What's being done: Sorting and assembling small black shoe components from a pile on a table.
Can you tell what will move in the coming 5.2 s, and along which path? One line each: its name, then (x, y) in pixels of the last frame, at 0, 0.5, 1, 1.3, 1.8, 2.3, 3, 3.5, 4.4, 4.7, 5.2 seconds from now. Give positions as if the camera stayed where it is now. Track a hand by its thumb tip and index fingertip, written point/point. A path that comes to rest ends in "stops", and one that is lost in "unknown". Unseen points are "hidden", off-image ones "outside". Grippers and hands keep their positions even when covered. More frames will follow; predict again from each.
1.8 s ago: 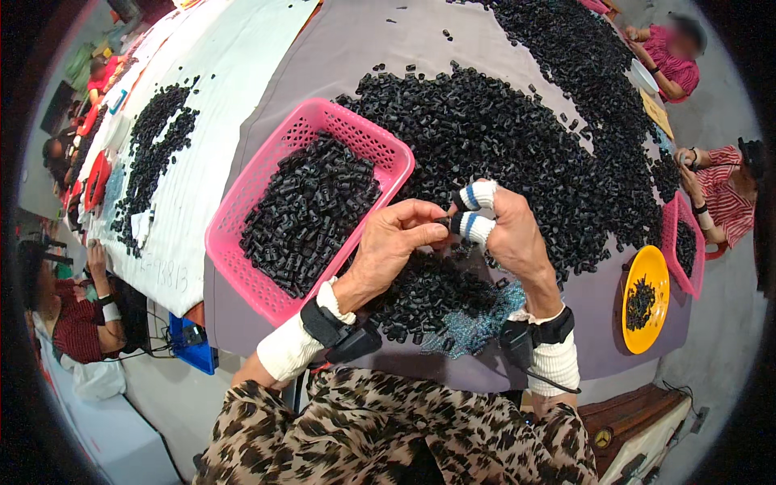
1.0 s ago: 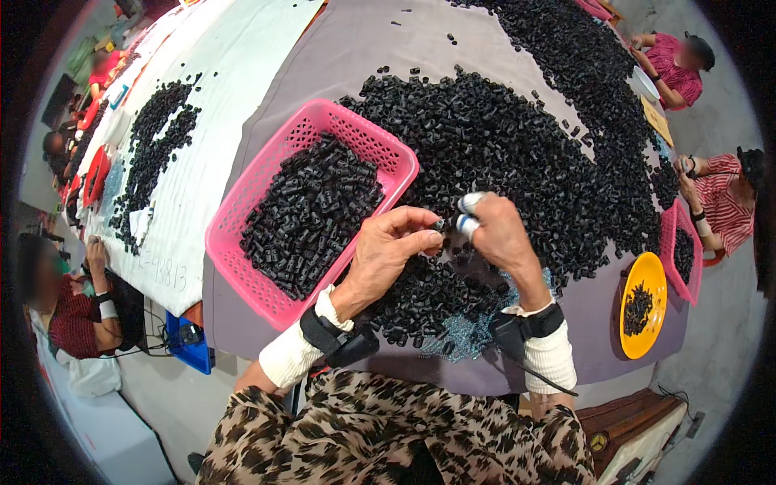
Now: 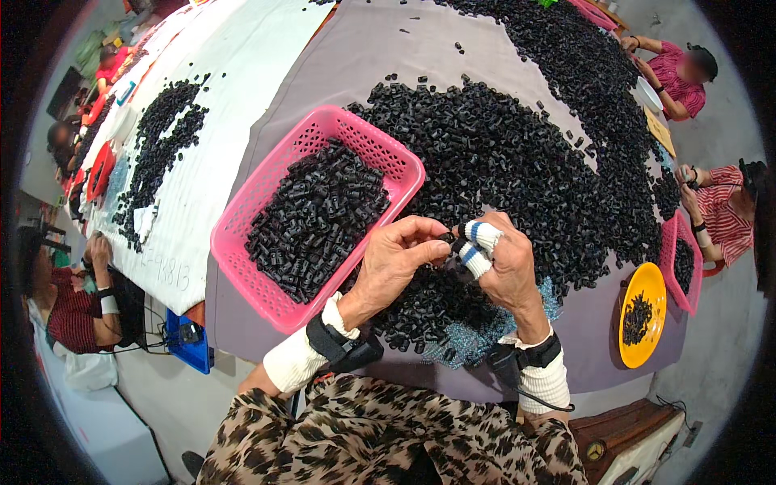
left hand: (443, 247)/(445, 234) (429, 238)/(430, 225) (440, 240)/(439, 230) (442, 237)/(443, 227) (447, 243)/(445, 235) (444, 241)/(443, 233) (447, 237)/(445, 225) (452, 243)/(457, 225) stops
right hand: (463, 251)/(465, 234) (468, 242)/(466, 237) (464, 249)/(467, 238) (456, 259)/(465, 243) (462, 258)/(468, 247) (459, 253)/(467, 242) (462, 251)/(463, 233) (480, 240)/(476, 218) (468, 252)/(473, 236) stops

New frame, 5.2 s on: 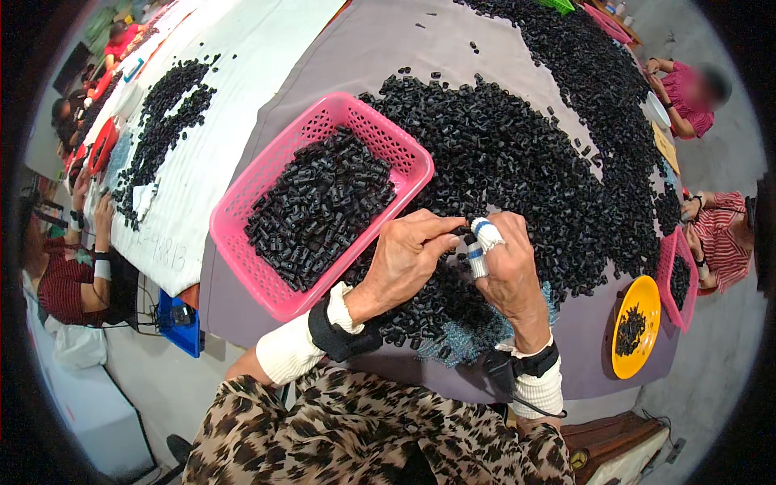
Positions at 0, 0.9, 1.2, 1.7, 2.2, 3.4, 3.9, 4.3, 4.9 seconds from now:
small black plastic component: (462, 230) (468, 234) (474, 233) (477, 224) (469, 228) hidden hidden hidden hidden
left hand: (453, 243)/(459, 223) (456, 243)/(465, 223) (464, 242)/(472, 223) (467, 221)/(475, 220) (458, 222)/(473, 232) (372, 176)/(403, 183) (425, 219)/(440, 222) (438, 226)/(449, 229) (463, 230)/(469, 225)
right hand: (475, 256)/(479, 236) (478, 256)/(480, 240) (484, 253)/(488, 239) (470, 235)/(485, 222) (465, 238)/(479, 230) (504, 222)/(505, 205) (499, 247)/(494, 238) (492, 245)/(492, 236) (482, 236)/(484, 223)

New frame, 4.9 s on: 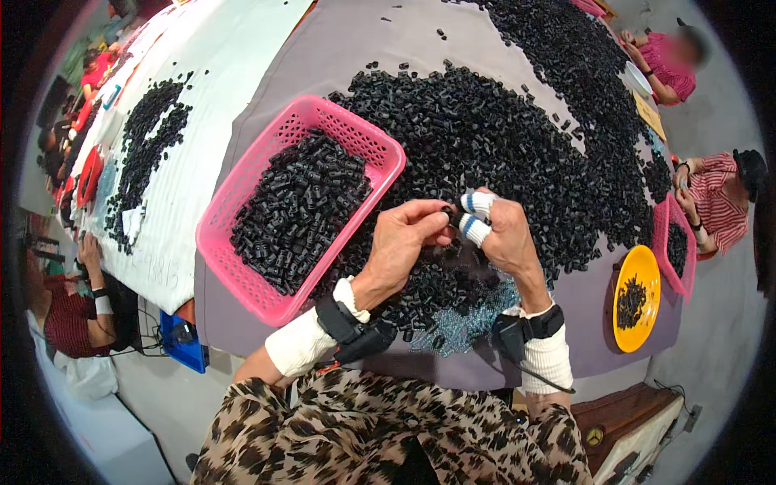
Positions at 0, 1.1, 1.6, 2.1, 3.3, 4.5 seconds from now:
small black plastic component: (447, 213) (437, 241) (459, 249) hidden (473, 232) (430, 214)
left hand: (443, 216)/(449, 211) (431, 243)/(436, 235) (458, 255)/(461, 242) unknown
right hand: (463, 221)/(463, 208) (485, 261)/(489, 249) (473, 267)/(480, 256) (487, 256)/(497, 247) (483, 233)/(487, 226) (476, 226)/(471, 218)

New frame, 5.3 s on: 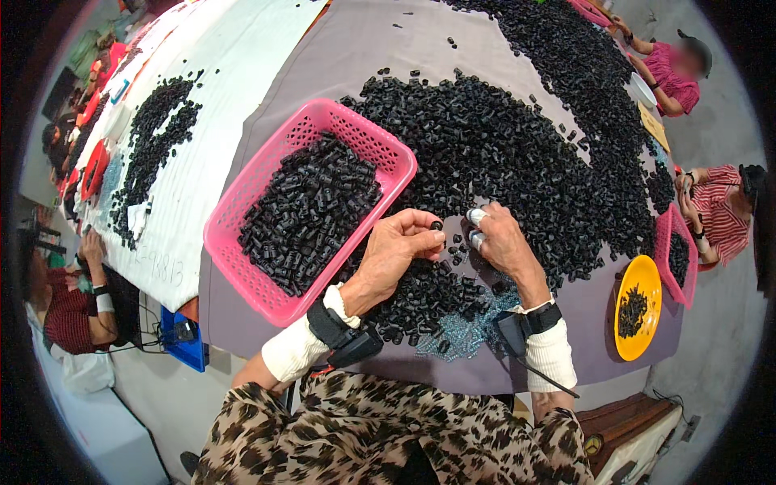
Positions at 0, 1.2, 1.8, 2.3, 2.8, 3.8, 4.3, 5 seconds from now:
small black plastic component: (436, 226) (446, 222) (453, 223) (459, 226) stops
left hand: (441, 232)/(438, 225) (448, 230)/(449, 218) (454, 234)/(459, 216) stops
right hand: (479, 234)/(477, 226) (466, 247)/(468, 234) (475, 236)/(476, 215) (471, 242)/(479, 225) (479, 240)/(482, 220) (474, 246)/(479, 226) stops

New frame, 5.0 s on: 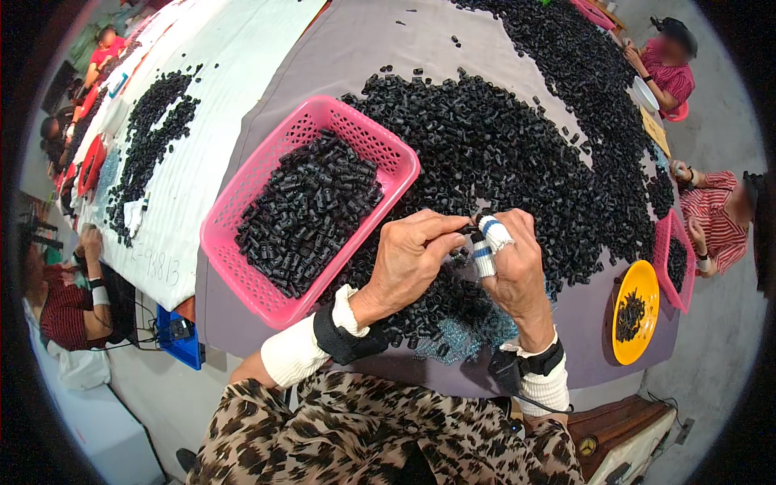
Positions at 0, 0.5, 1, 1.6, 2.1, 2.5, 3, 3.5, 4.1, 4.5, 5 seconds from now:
left hand: (456, 241)/(464, 220) (454, 242)/(462, 222) (455, 240)/(464, 221) (450, 232)/(456, 221) (450, 217)/(466, 229) (450, 224)/(464, 233) (444, 216)/(460, 225) (439, 217)/(457, 226) (382, 194)/(406, 204) (430, 222)/(442, 229) (450, 221)/(456, 226)
right hand: (477, 254)/(482, 233) (479, 255)/(481, 239) (477, 251)/(487, 243) (461, 246)/(471, 236) (452, 241)/(471, 232) (451, 247)/(470, 236) (450, 244)/(465, 233) (452, 239)/(463, 227) (500, 246)/(493, 237) (508, 243)/(506, 235) (495, 242)/(499, 231)

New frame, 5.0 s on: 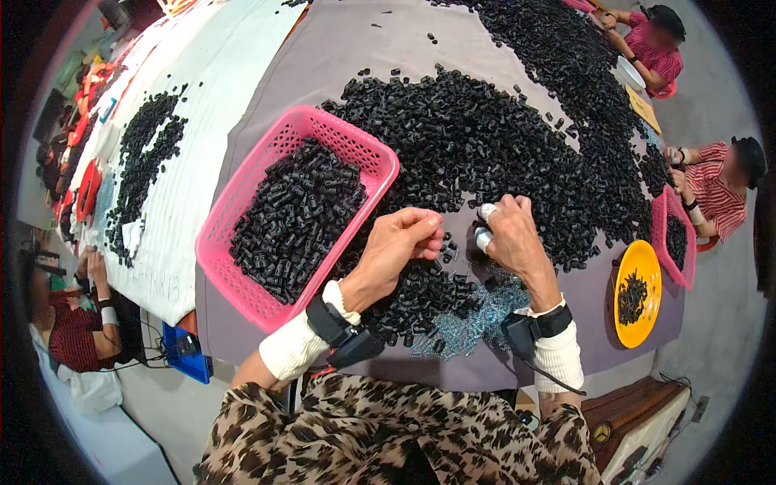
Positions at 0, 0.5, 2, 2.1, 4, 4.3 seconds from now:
small black plastic component: hidden (453, 211) (436, 239) stops
left hand: (433, 217)/(440, 222) (443, 213)/(450, 209) (430, 246)/(436, 233) (432, 246)/(437, 233) (432, 242)/(432, 224) (429, 248)/(433, 229)
right hand: (483, 235)/(485, 223) (483, 226)/(483, 214) (457, 248)/(460, 236) (457, 248)/(460, 236) (448, 240)/(455, 232) (448, 244)/(455, 235)

